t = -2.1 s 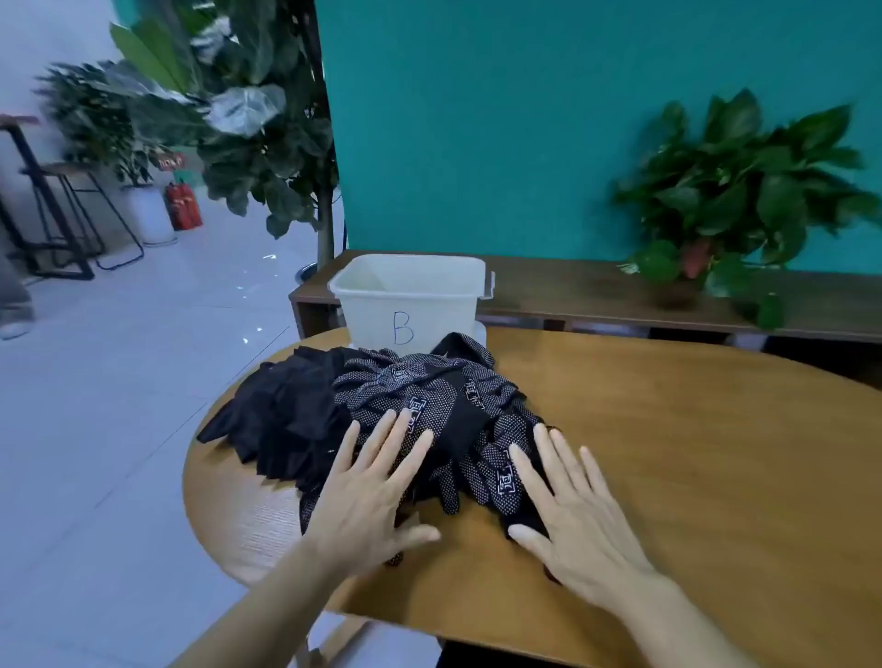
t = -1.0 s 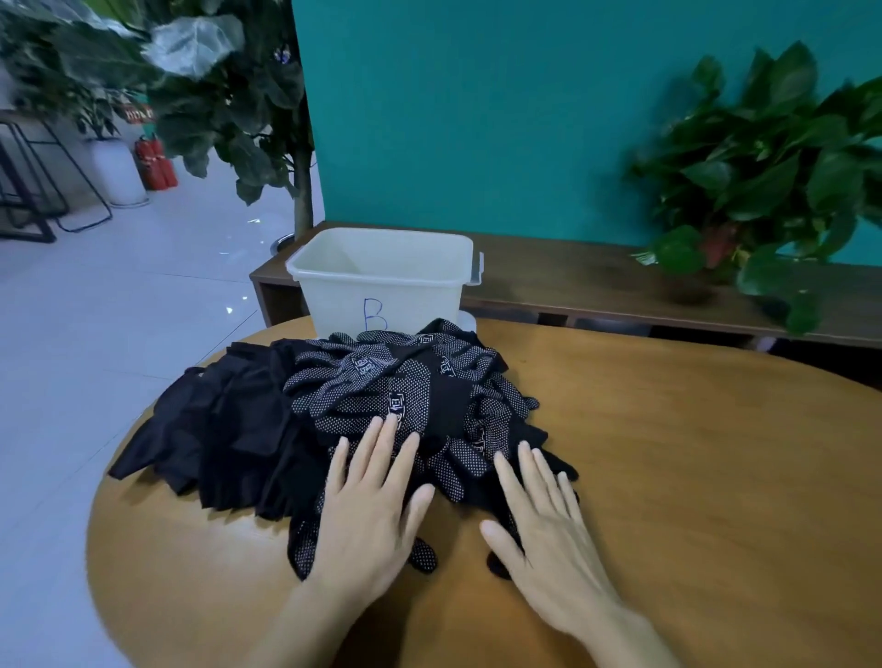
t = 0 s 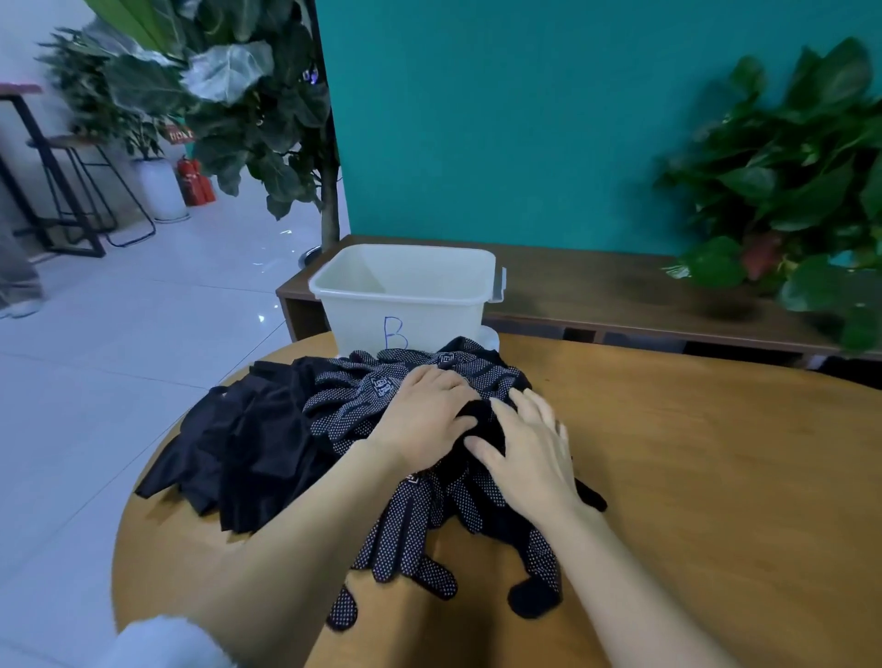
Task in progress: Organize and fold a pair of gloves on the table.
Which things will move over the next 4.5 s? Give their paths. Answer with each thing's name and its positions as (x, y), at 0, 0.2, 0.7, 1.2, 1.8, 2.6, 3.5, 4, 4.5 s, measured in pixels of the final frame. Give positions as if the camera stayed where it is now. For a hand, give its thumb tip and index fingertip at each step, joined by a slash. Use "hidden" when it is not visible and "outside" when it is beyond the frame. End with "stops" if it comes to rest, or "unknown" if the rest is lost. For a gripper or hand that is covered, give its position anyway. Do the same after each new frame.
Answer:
black knit glove with white grip dots: (471, 417) (465, 416) (486, 416) (658, 491) (703, 514) (739, 470) (716, 610) (714, 602) (714, 602)
left hand: (477, 410)/(482, 389) (470, 400)/(466, 386) (474, 342)/(462, 351) (621, 394)/(596, 403) (723, 431)/(745, 431) (740, 421)/(721, 410) outside outside/(715, 567) (743, 661)/(699, 564)
right hand: (470, 428)/(492, 389) (466, 422)/(479, 410) (521, 354)/(530, 359) (704, 399)/(709, 391) (812, 439)/(814, 385) (829, 430)/(837, 439) outside (769, 652)/(737, 564) (746, 637)/(723, 565)

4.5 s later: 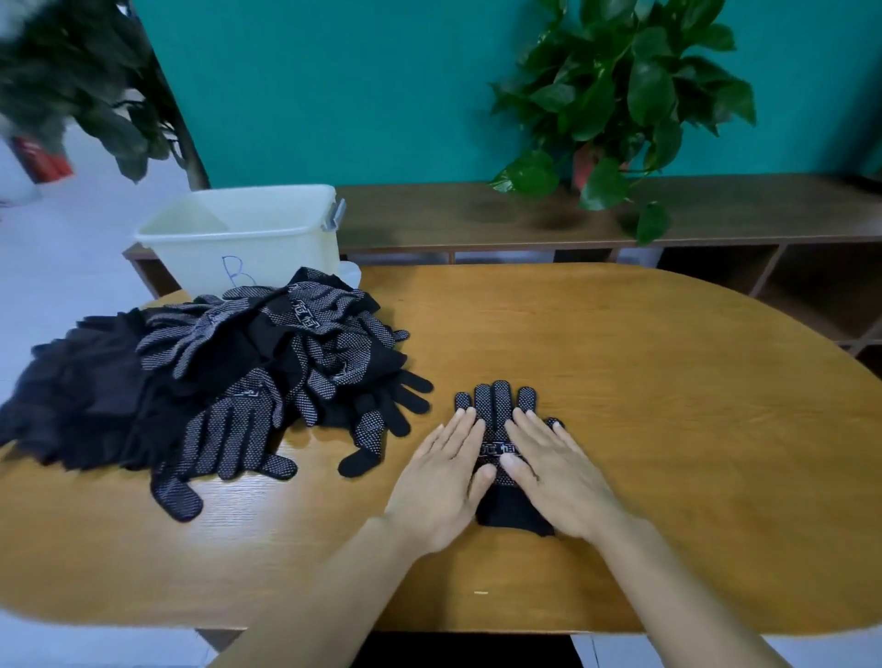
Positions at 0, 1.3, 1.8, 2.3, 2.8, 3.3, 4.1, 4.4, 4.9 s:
black knit glove with white grip dots: hidden (285, 343) (285, 343) (259, 367) (272, 369) (297, 372) (451, 325) (458, 309) (488, 343)
left hand: (494, 462)/(483, 409) (261, 338)/(261, 323) (233, 353)/(234, 331) (232, 371)/(234, 334) (211, 298)/(236, 291) (262, 302)/(271, 321) (409, 269)/(401, 277) (473, 277)/(473, 255) (474, 286)/(482, 294)
right hand: (503, 447)/(505, 408) (327, 341)/(329, 333) (269, 342)/(261, 332) (270, 341)/(241, 347) (263, 289)/(298, 328) (309, 292)/(320, 310) (465, 264)/(469, 288) (463, 251)/(445, 264) (515, 290)/(529, 304)

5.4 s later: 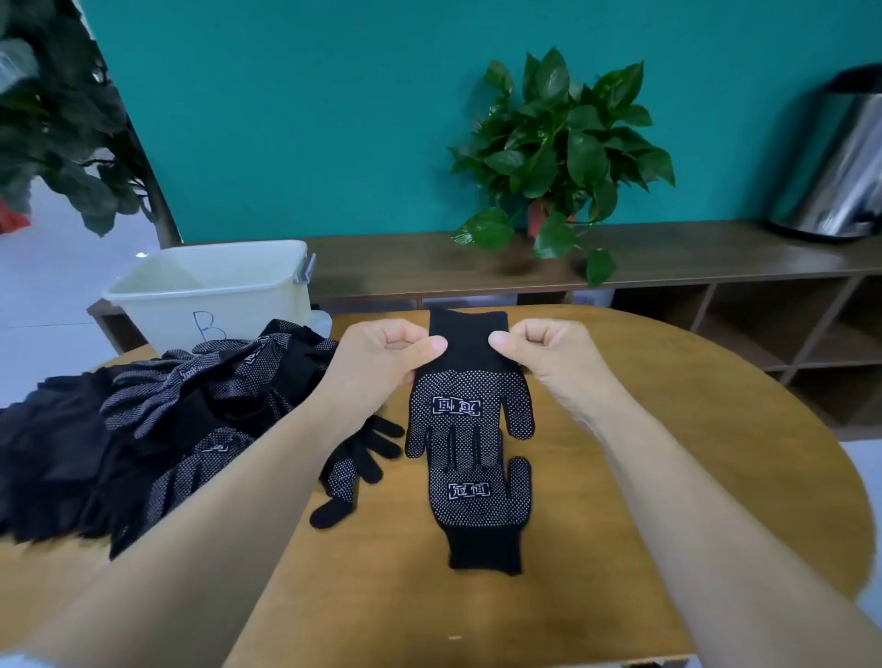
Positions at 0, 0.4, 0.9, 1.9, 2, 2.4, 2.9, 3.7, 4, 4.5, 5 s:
black knit glove with white grip dots: (477, 499) (477, 499) (477, 499) (477, 499) (477, 499) (477, 499) hidden hidden hidden hidden (490, 539)
black knit glove with white grip dots: (466, 393) (471, 352) (473, 386) (478, 482) (481, 485) (482, 491) (481, 495) (481, 495) (481, 495) (481, 495) (476, 487)
left hand: (443, 343)/(442, 350) (451, 315)/(449, 317) (452, 356)/(450, 364) (466, 547)/(468, 526) (462, 547)/(468, 529) (456, 551)/(464, 535) (437, 524)/(457, 508) (468, 477)/(458, 425) (478, 553)/(460, 484) (482, 576)/(482, 530) (480, 546)/(487, 517)
right hand: (490, 337)/(495, 358) (488, 308)/(501, 332) (492, 353)/(502, 369) (531, 548)/(511, 521) (534, 561)/(512, 532) (530, 579)/(509, 546) (553, 526)/(521, 512) (490, 475)/(489, 420) (507, 535)/(499, 473) (497, 561)/(503, 511) (491, 555)/(485, 503)

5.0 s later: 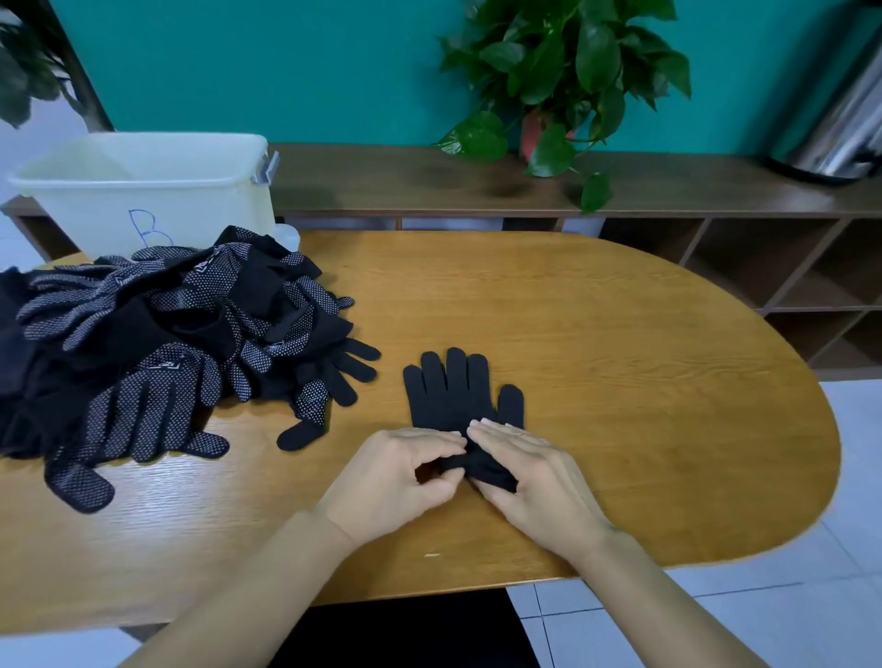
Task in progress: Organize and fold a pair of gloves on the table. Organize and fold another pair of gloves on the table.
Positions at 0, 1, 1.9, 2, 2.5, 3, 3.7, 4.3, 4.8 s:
black knit glove with white grip dots: (471, 461) (454, 409) (454, 367) (457, 347) (463, 289) (466, 298) stops
black knit glove with white grip dots: (459, 410) (450, 389) (453, 354) (454, 335) (461, 282) (464, 290) stops
black knit glove with white grip dots: hidden hidden hidden hidden hidden (296, 309) (296, 309) (302, 332) (260, 238)
left hand: (462, 468)/(469, 440) (424, 397)/(415, 387) (454, 432)/(442, 395) (456, 403)/(443, 373) (466, 333)/(464, 298) (442, 331)/(446, 297) (310, 307)/(315, 287) (338, 323)/(337, 325) (288, 198)/(289, 191)
right hand: (471, 476)/(467, 427) (480, 409)/(494, 396) (456, 421)/(461, 387) (465, 393)/(460, 352) (471, 322)/(467, 293) (458, 319)/(458, 292) (361, 320)/(364, 309) (334, 328)/(342, 316) (307, 243)/(311, 216)

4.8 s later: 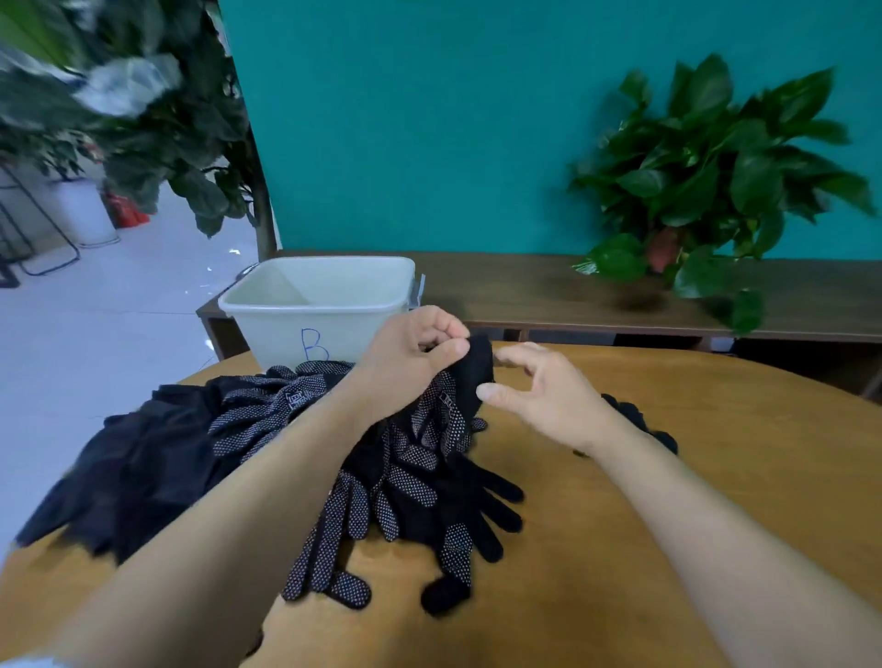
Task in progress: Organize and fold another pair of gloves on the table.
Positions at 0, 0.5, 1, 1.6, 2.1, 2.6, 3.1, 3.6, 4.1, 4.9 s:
black knit glove with white grip dots: (448, 397) (506, 427) (536, 466) (605, 560) (624, 471) (616, 551) (610, 593) stops
left hand: (462, 344)/(467, 341) (478, 333)/(468, 325) (572, 389)/(545, 379) (558, 455)/(528, 504) (609, 413)/(597, 415) (614, 597)/(622, 594) outside (626, 652)/(594, 548) (541, 568)/(537, 544) (364, 404)/(370, 399)
right hand: (475, 388)/(476, 357) (543, 324)/(559, 337) (520, 346)/(519, 366) (634, 476)/(667, 515) (660, 414)/(701, 436) (666, 599)/(667, 588) outside (647, 647)/(621, 547) (606, 567)/(598, 541) (429, 429)/(424, 428)

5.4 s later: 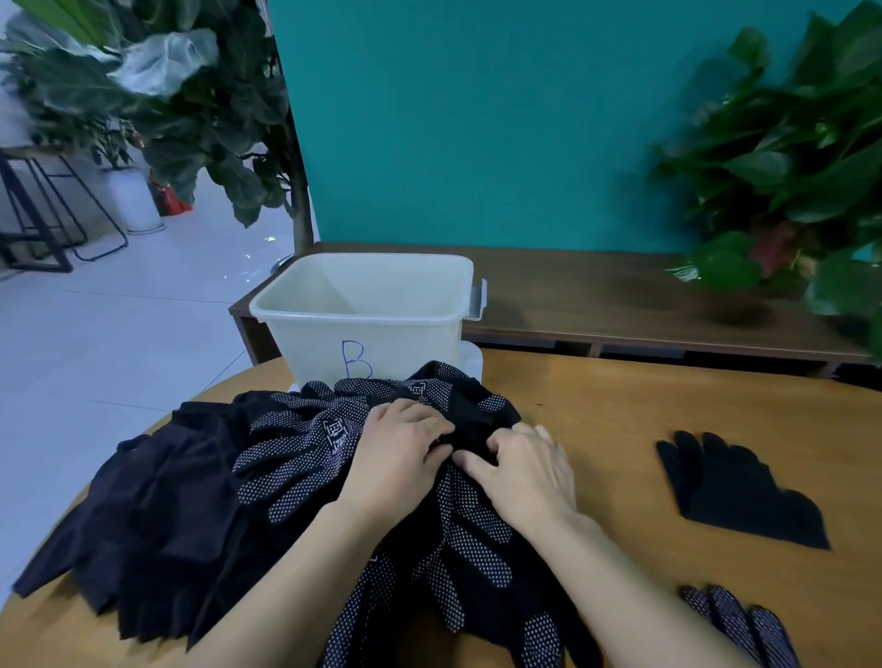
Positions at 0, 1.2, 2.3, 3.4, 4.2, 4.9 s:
black knit glove with white grip dots: (462, 441) (452, 494) (851, 631) outside outside outside
left hand: (448, 446)/(450, 433) (430, 350)/(365, 395) (781, 523)/(773, 535) (788, 648)/(762, 663) outside outside
right hand: (454, 443)/(484, 449) (512, 361)/(550, 378) (865, 525)/outside outside outside outside

